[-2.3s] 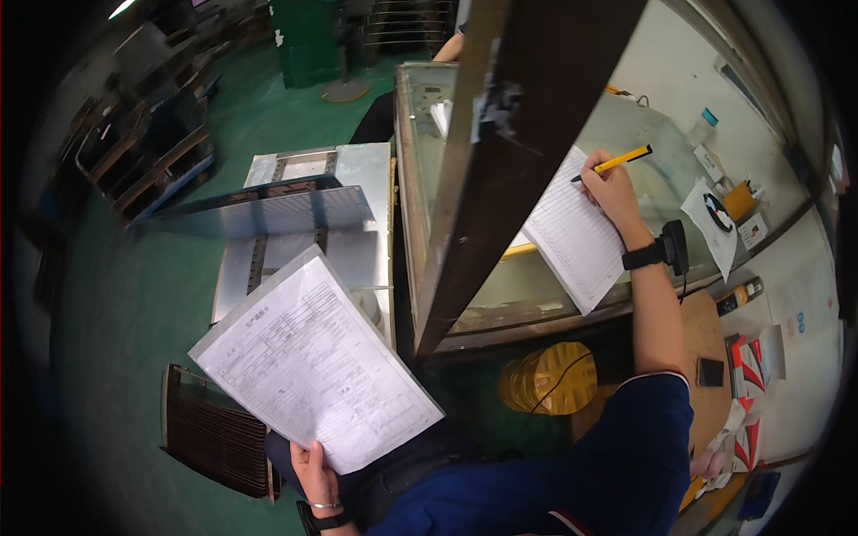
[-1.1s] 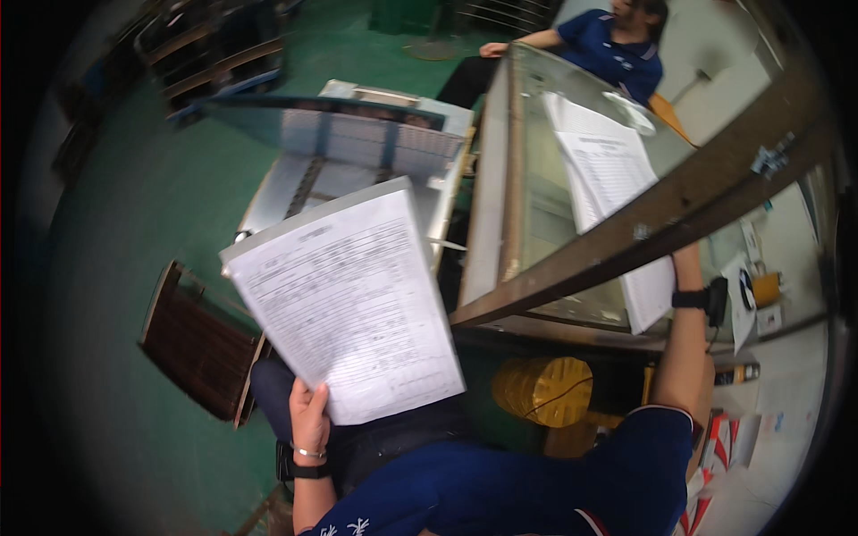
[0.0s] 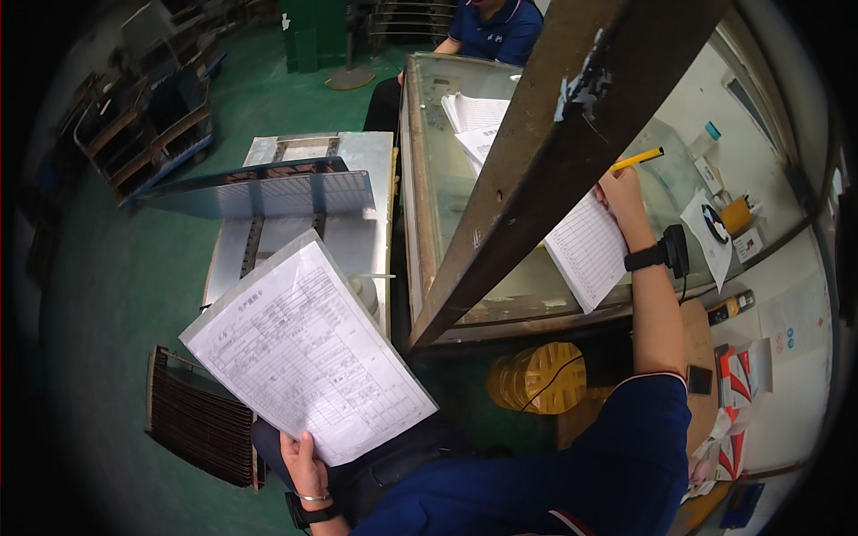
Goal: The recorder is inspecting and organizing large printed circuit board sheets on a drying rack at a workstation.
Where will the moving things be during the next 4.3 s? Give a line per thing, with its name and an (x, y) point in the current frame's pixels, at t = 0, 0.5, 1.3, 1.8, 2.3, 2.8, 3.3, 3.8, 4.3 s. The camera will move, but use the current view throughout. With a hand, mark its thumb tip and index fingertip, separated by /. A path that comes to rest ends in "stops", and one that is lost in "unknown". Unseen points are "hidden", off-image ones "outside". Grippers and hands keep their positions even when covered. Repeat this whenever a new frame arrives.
yellow pen: (630, 161) (632, 164) hidden hidden hidden (650, 147) (632, 156) (634, 156) (655, 163)
right hand: (597, 171)/(601, 175) (604, 167)/(607, 173) (602, 166)/(605, 170) (605, 154)/(609, 161) (612, 161)/(619, 165) (604, 163)/(610, 170) (603, 164)/(608, 170) (606, 162)/(611, 170) (628, 152)/(627, 154)

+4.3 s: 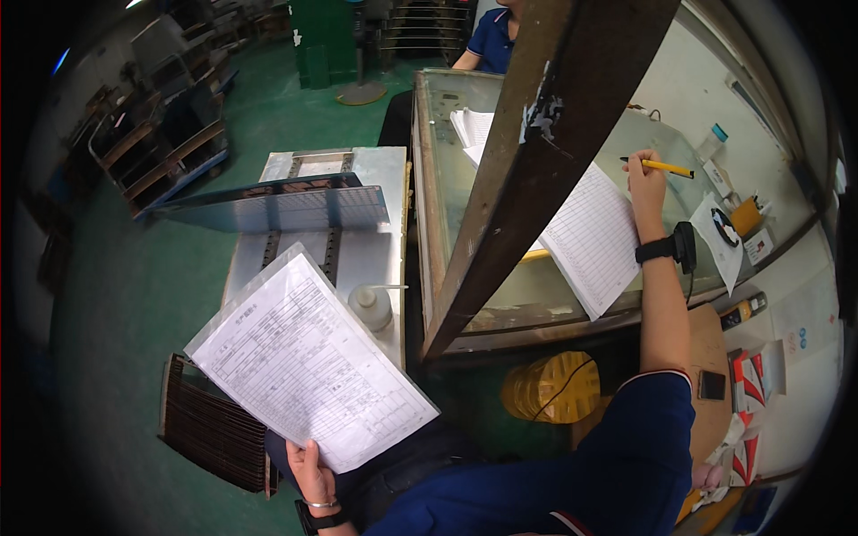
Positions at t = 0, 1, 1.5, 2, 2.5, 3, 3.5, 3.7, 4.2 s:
printed form in clear plastic sleeve: (311, 359) (312, 379) (317, 394) (337, 388) (336, 385) (333, 381) (347, 376) stops
yellow pen: (660, 166) (430, 398) (403, 413) (426, 401) (431, 395) (389, 415) (379, 405) (386, 403) (378, 413)
left hand: (311, 442)/(299, 422) (308, 451)/(299, 434) (314, 454)/(306, 437) (327, 451)/(305, 436) (387, 460)/(361, 420) (337, 447)/(330, 425) (329, 456)/(338, 443) (317, 455)/(334, 441) (317, 454)/(332, 441)
right hand: (632, 156)/(631, 159) (413, 381)/(403, 365) (394, 405)/(378, 386) (410, 392)/(401, 371) (410, 386)/(406, 364) (363, 399)/(354, 387) (348, 413)/(350, 408) (358, 409)/(361, 405) (354, 416)/(359, 413)

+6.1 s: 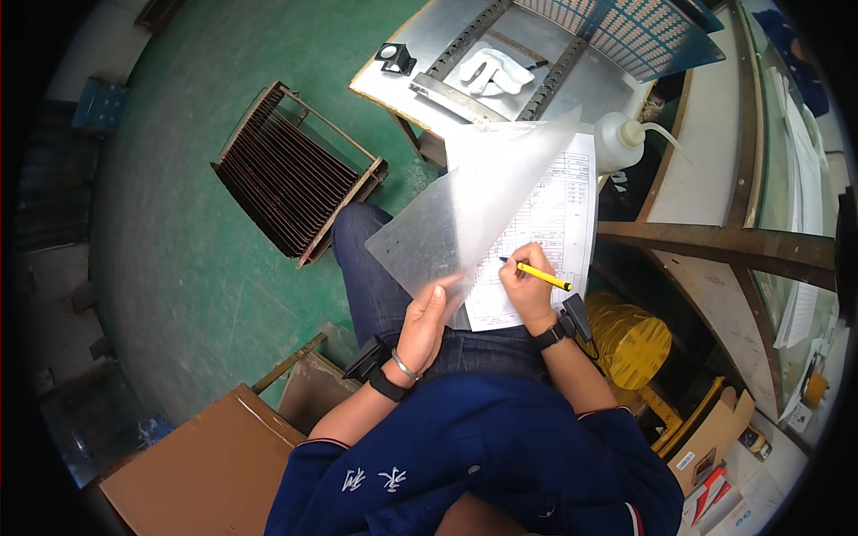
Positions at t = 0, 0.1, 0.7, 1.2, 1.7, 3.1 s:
printed form in clear plastic sleeve: (517, 225) (518, 225) (517, 223) (517, 225) (517, 223) (437, 210)
yellow pen: (538, 273) (546, 273) (548, 267) (555, 268) (558, 261) (805, 255)
right hand: (509, 260)/(517, 262) (514, 260)/(523, 262) (518, 255)/(525, 257) (523, 255)/(530, 258) (525, 252)/(531, 256) (815, 270)/(822, 259)

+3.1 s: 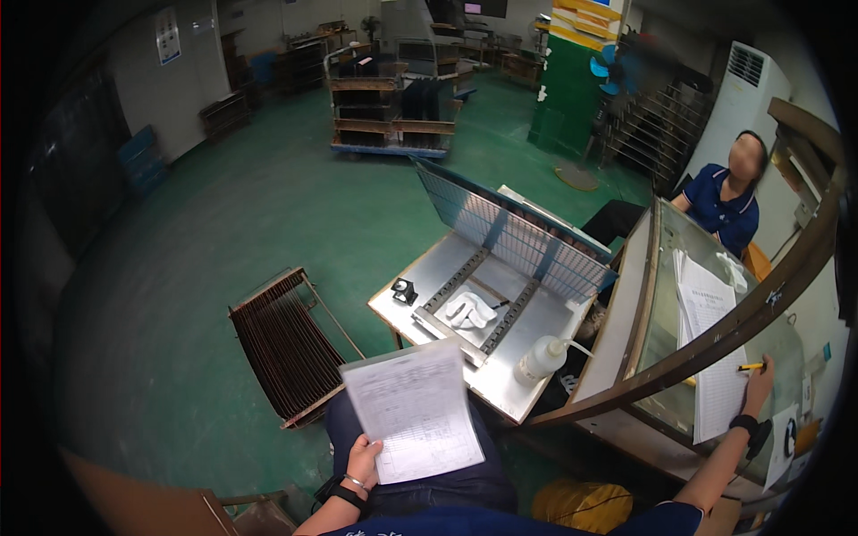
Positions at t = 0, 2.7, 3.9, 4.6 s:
printed form in clear plastic sleeve: (414, 413) (313, 359) stops
metal rack of circuit boards: (295, 348) (296, 346) (325, 353) (302, 346)
left hand: (382, 443)/(382, 434) (283, 391)/(268, 392) (290, 410)/(287, 407) (307, 391)/(299, 375)
right hand: (761, 369)/(766, 356) (772, 272)/(794, 259) unknown

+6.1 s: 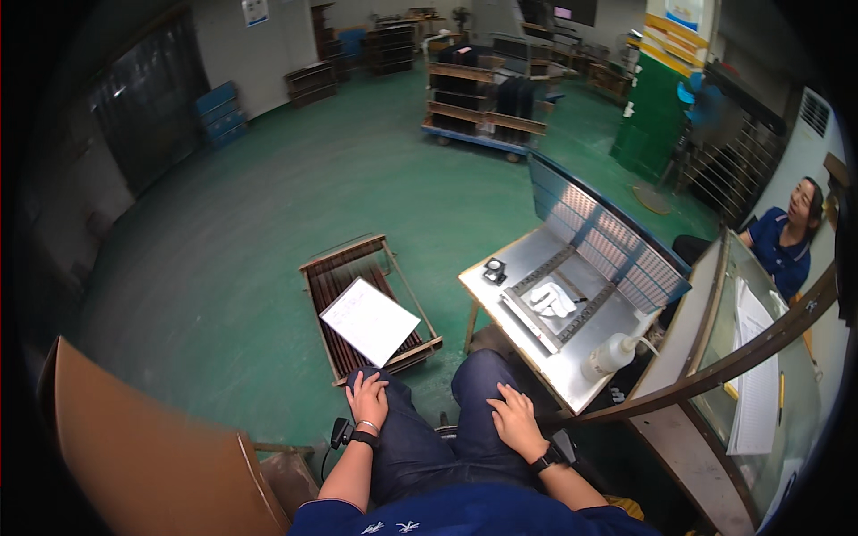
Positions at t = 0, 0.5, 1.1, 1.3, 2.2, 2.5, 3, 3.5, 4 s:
left hand: (382, 390)/(387, 386) (360, 409)/(364, 404) (364, 404)/(369, 398) stops
right hand: (497, 414)/(493, 400) (466, 407)/(459, 392) (457, 383)/(454, 369) (458, 379)/(455, 368) (462, 376)/(458, 367) (463, 375)/(459, 367) (462, 375)/(458, 367) (462, 375)/(458, 367) (447, 380)/(441, 372)

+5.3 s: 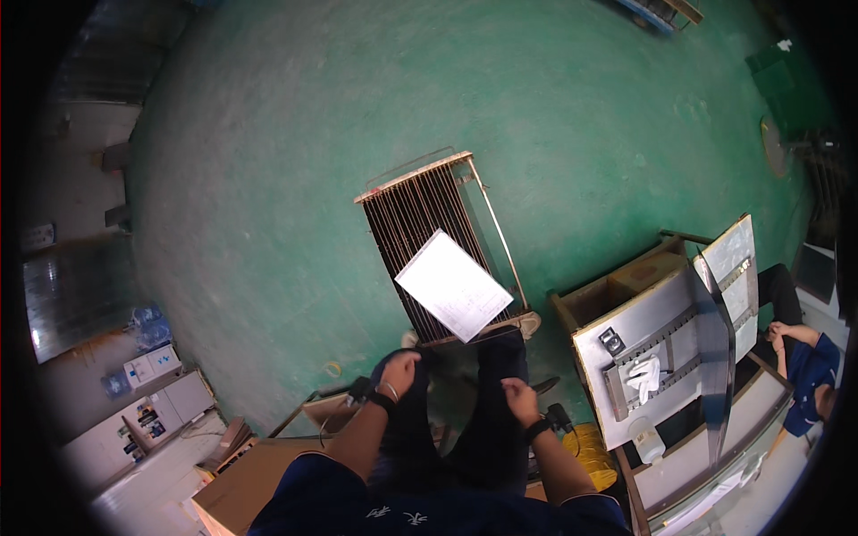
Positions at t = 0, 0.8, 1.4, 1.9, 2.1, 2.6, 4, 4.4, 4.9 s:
printed form in clear plastic sleeve: (453, 284) (453, 284) (456, 294) (423, 273) (395, 238) (408, 63) outside outside outside
metal rack of circuit boards: (444, 251) (444, 251) (447, 249) (405, 222) (366, 193) (379, 59) outside outside outside
left hand: (411, 362)/(416, 359) (336, 165)/(338, 165) (398, 171)/(396, 179) (301, 154)/(305, 161) (262, 155)/(265, 160) (263, 67)/(266, 68) outside outside outside
right hand: (509, 386)/(505, 381) (479, 358)/(485, 356) (506, 359)/(500, 354) (555, 334)/(541, 335) (588, 288)/(569, 291) (589, 90)/(573, 93) outside outside unknown

